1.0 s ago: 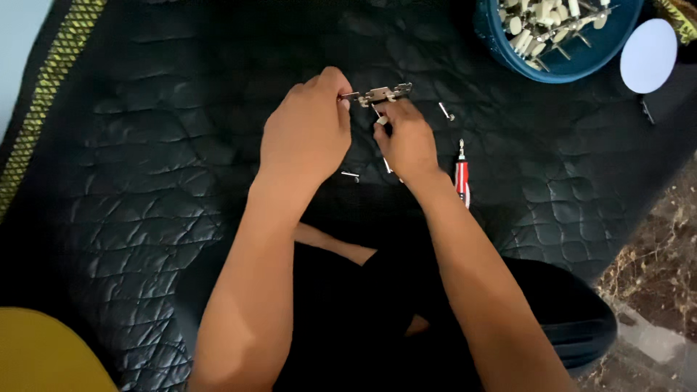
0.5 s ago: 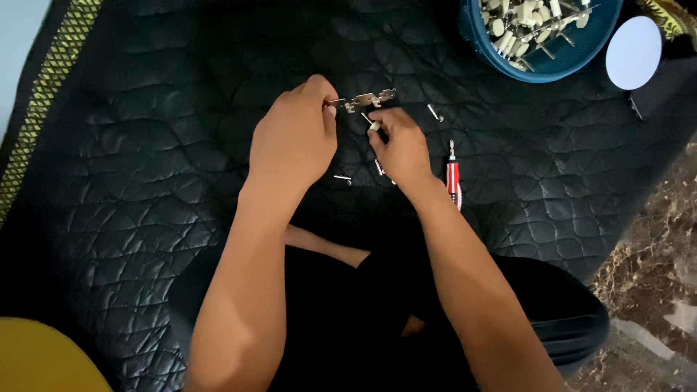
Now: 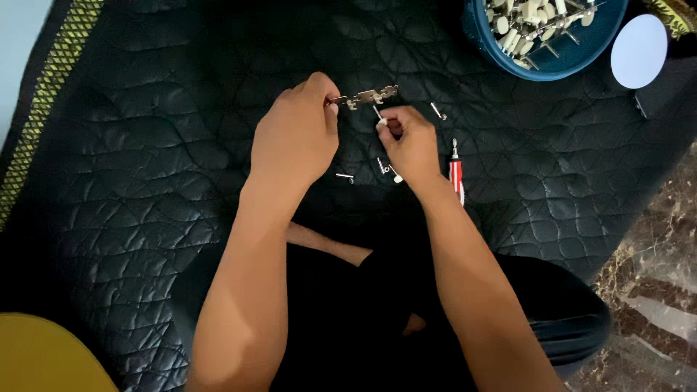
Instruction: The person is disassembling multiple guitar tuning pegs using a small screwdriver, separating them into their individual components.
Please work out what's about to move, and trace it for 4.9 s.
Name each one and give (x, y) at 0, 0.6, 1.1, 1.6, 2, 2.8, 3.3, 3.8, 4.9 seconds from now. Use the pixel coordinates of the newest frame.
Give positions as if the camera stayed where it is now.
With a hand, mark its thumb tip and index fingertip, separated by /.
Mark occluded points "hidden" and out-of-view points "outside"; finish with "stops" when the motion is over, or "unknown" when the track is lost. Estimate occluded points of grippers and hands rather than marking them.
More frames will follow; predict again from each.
metal tuner mounting plate: (369, 97) (368, 98) (369, 95) (367, 90) (367, 91) (361, 99) (334, 92) (333, 93) (339, 92)
tuning key with cream knob: (381, 120) (368, 124) stops
tuning key with cream knob: (397, 177) (397, 177) (396, 176) (357, 148) (349, 148) (333, 148) stops
tuning key with cream knob: hidden hidden hidden hidden hidden (342, 126) (316, 111) stops
left hand: (330, 108)/(336, 104) (327, 107)/(334, 107) (328, 107)/(332, 103) (324, 102)/(327, 101) (328, 105)/(331, 101) (339, 119)/(350, 112) (319, 104)/(317, 87) (338, 175)/(333, 176) (315, 116)/(306, 104)
right hand: (381, 126)/(380, 115) (368, 131)/(369, 124) (393, 182)/(400, 176) (360, 159)/(361, 148) (341, 152)/(347, 155) (449, 172)/(449, 146) (411, 180)/(410, 166) (385, 175)/(385, 174) (441, 125)/(443, 118)

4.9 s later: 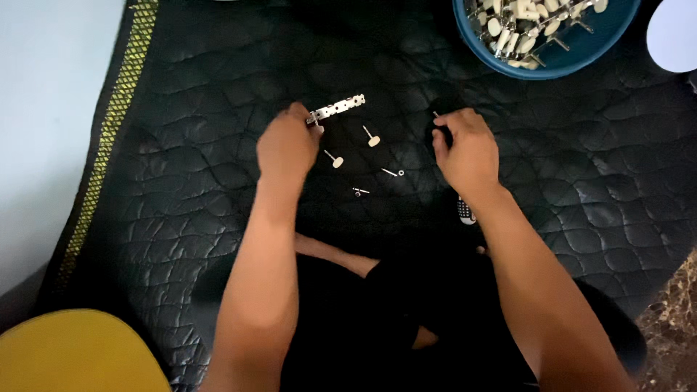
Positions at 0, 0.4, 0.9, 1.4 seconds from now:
metal tuner mounting plate: (337, 109) (345, 114) (335, 106) (355, 88)
tuning key with cream knob: (319, 127) (323, 122) (327, 115) hidden
left hand: (312, 134)/(304, 123) (324, 128)/(314, 111) (316, 117)/(310, 108) (356, 123)/(356, 107)
right hand: (438, 132)/(438, 124) (388, 130)/(387, 119) (348, 112)/(350, 108) (348, 115)/(353, 105)

